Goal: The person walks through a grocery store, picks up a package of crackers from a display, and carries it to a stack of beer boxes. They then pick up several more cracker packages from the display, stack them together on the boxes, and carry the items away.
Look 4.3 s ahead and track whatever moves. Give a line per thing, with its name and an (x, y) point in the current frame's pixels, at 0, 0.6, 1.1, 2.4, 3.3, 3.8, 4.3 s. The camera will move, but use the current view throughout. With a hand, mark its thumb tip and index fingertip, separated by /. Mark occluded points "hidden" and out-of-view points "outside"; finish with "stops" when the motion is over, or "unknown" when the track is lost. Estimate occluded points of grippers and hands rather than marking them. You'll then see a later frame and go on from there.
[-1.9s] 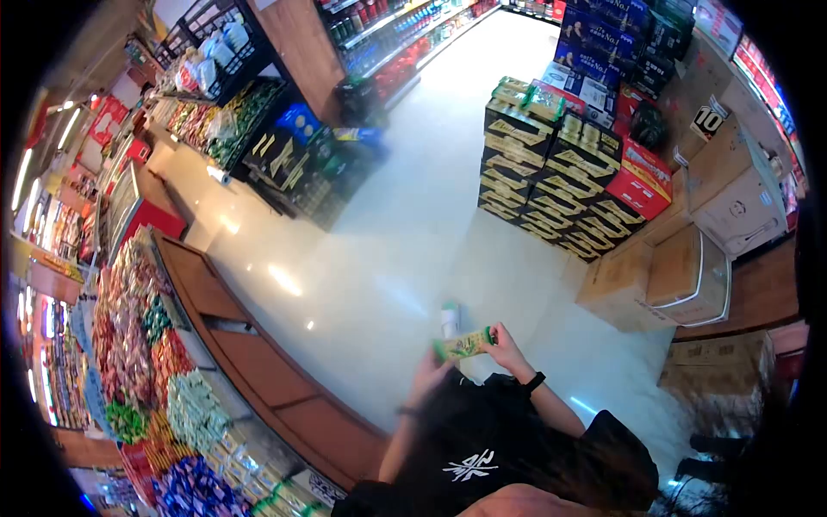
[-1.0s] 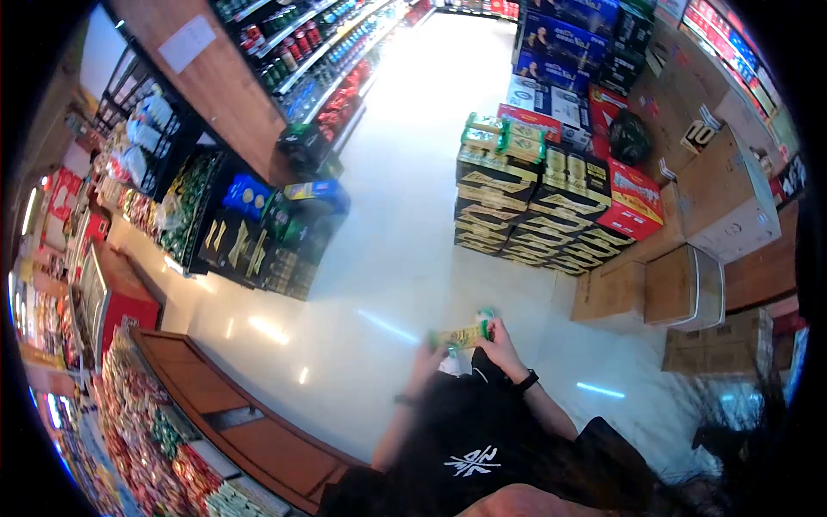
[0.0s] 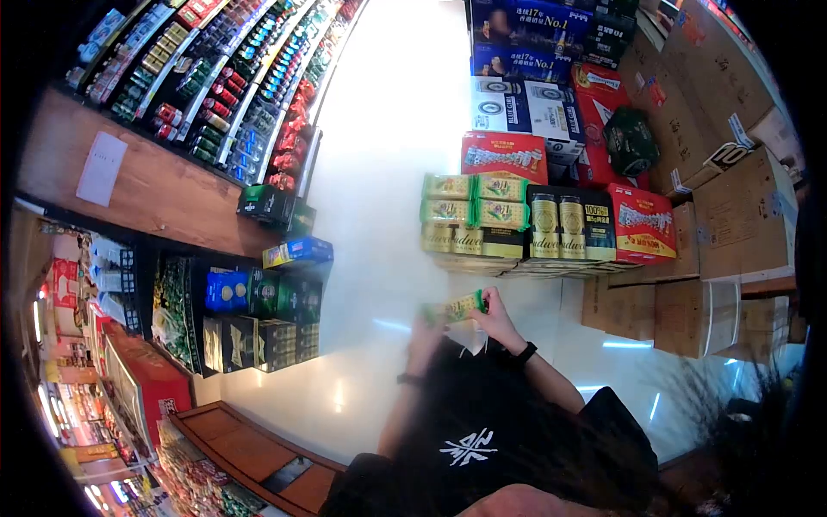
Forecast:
green and yellow cracker pack: (456, 309) (442, 237) (446, 215) stops
left hand: (444, 313)/(437, 309) (429, 246)/(417, 227) (429, 225)/(422, 206) (428, 225)/(412, 219) (442, 335)/(441, 330) (427, 408)/(425, 403) (427, 504)/(427, 500)
right hand: (470, 311)/(481, 300) (456, 244)/(469, 232) (463, 235)/(473, 237) (457, 246)/(454, 250) (436, 345)/(423, 339) (421, 426)/(416, 422) (431, 505)/(428, 503)

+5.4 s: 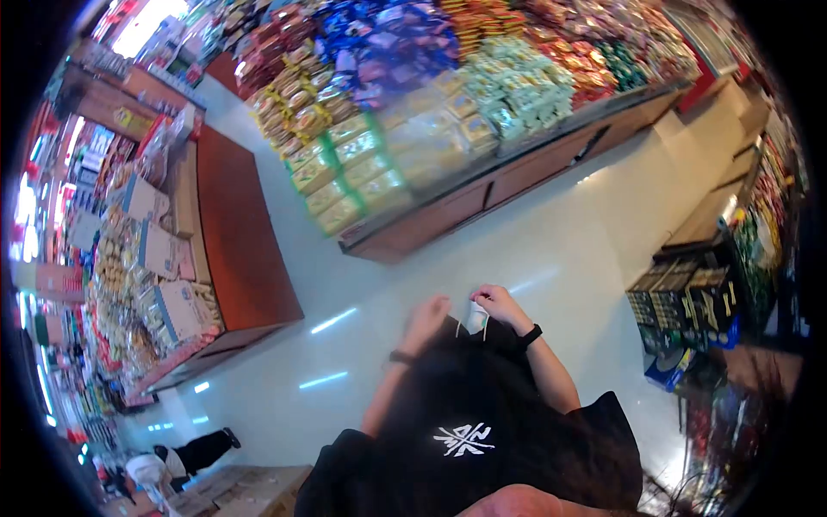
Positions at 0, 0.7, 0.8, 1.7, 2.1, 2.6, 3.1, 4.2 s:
green and yellow cracker pack: (339, 216) (339, 216) (339, 216) (335, 216) (329, 218) (342, 232) (440, 258) (572, 422)
left hand: (447, 305)/(446, 300) (316, 221)/(306, 219) (318, 217)/(310, 217) (324, 229)/(324, 228) (316, 223)/(319, 226) (333, 234)/(339, 231) (432, 252)/(435, 252) (579, 410)/(576, 400)
right hand: (476, 299)/(473, 300) (354, 221)/(355, 206) (343, 215)/(348, 200) (339, 219)/(354, 201) (341, 224)/(355, 209) (352, 233)/(364, 227) (455, 263)/(467, 260) (563, 432)/(561, 436)

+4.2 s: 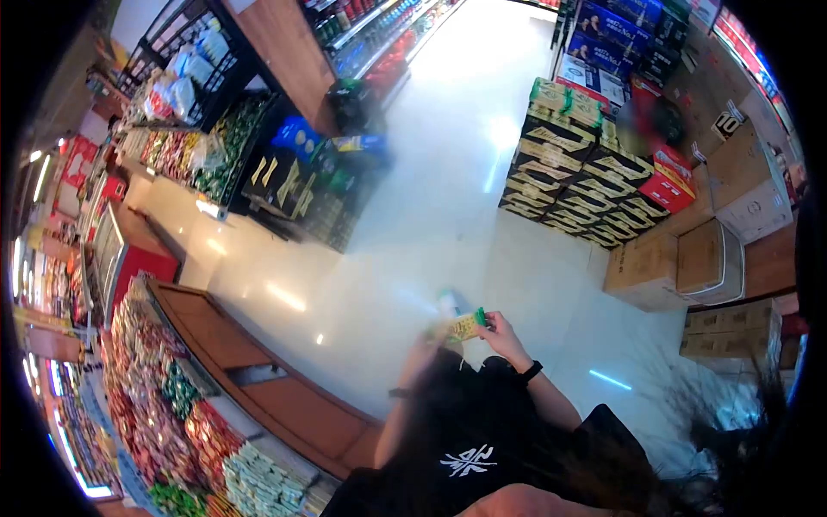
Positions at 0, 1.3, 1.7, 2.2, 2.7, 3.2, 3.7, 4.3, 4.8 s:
green and yellow cracker pack: (460, 327) (509, 153) (537, 116) (552, 91) stops
left hand: (444, 335)/(439, 333) (488, 152)/(486, 153) (520, 110)/(517, 113) (534, 82)/(530, 84) (536, 77)/(533, 78) (535, 78)/(532, 77) (531, 90)/(528, 85) (523, 142)/(519, 142) (474, 236)/(469, 237)
right hand: (476, 327)/(481, 317) (528, 148)/(530, 146) (556, 116)/(558, 116) (564, 92)/(572, 90) (562, 86)/(571, 86) (562, 83)/(571, 83) (561, 97)/(563, 97) (529, 146)/(524, 147) (487, 226)/(483, 227)

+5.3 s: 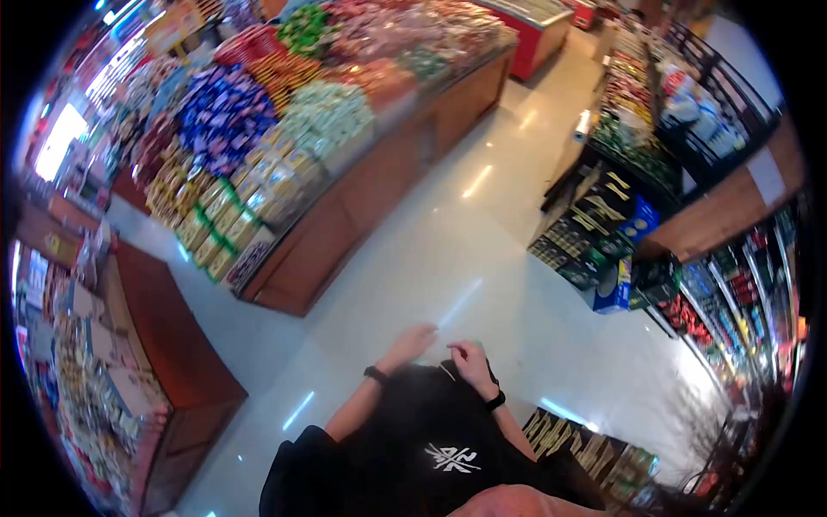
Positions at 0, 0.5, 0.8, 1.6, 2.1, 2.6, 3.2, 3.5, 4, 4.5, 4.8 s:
green and yellow cracker pack: (243, 230) (243, 230) (243, 230) (243, 230) (243, 228) (246, 236) (254, 241) (262, 243) (304, 255) (410, 307) (452, 342)
left hand: (436, 335)/(434, 329) (355, 314)/(354, 309) (309, 284)/(307, 279) (234, 245)/(225, 247) (231, 240)/(235, 244) (234, 250)/(238, 256) (241, 253)/(241, 253) (243, 249)/(244, 252) (290, 246)/(296, 254) (402, 291)/(402, 297) (460, 332)/(452, 334)
right hand: (453, 350)/(451, 347) (371, 307)/(371, 307) (334, 272)/(335, 269) (250, 226)/(256, 212) (255, 223)/(261, 215) (253, 231)/(260, 228) (256, 238)/(265, 233) (270, 241)/(281, 235) (311, 260)/(318, 254) (410, 315)/(413, 311) (447, 352)/(455, 348)

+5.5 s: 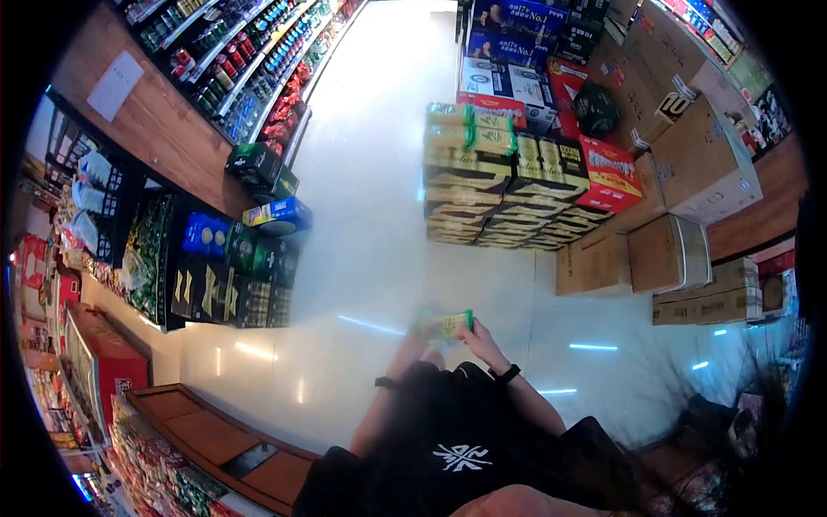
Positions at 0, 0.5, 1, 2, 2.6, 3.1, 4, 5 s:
green and yellow cracker pack: (447, 324) (463, 239) (499, 150) (499, 115) (496, 116) (493, 118) (493, 118) hidden
left hand: (434, 321)/(433, 317) (441, 249)/(442, 246) (483, 151)/(477, 148) (503, 117)/(479, 111) (505, 120)/(475, 112) (495, 140)/(464, 134) (454, 338)/(439, 340) (500, 507)/(494, 509)
right hand: (456, 327)/(455, 321) (478, 231)/(472, 230) (515, 152)/(512, 154) (513, 110)/(509, 114) (508, 114)/(510, 117) (511, 118)/(525, 118) (461, 334)/(457, 335) (477, 514)/(478, 514)

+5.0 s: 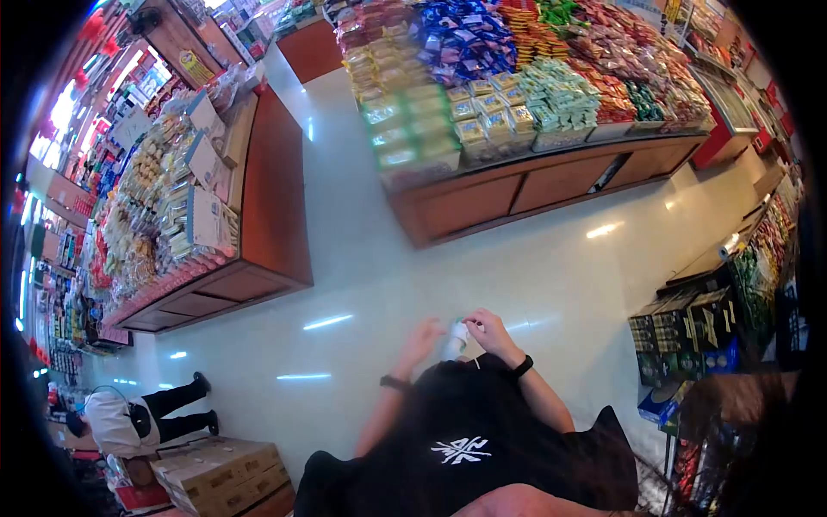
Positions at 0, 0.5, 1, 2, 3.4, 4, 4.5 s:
green and yellow cracker pack: (397, 159) (397, 159) (397, 159) (397, 160) (391, 157) (425, 186) (504, 284)
left hand: (437, 331)/(438, 320) (424, 278)/(421, 273) (408, 219)/(407, 214) (376, 146)/(374, 147) (369, 149)/(375, 156) (406, 169)/(413, 173) (497, 259)/(494, 270)
right hand: (470, 325)/(465, 322) (464, 273)/(453, 270) (446, 227)/(446, 220) (394, 145)/(413, 138) (394, 153)/(412, 146) (434, 177)/(445, 177) (515, 282)/(520, 286)

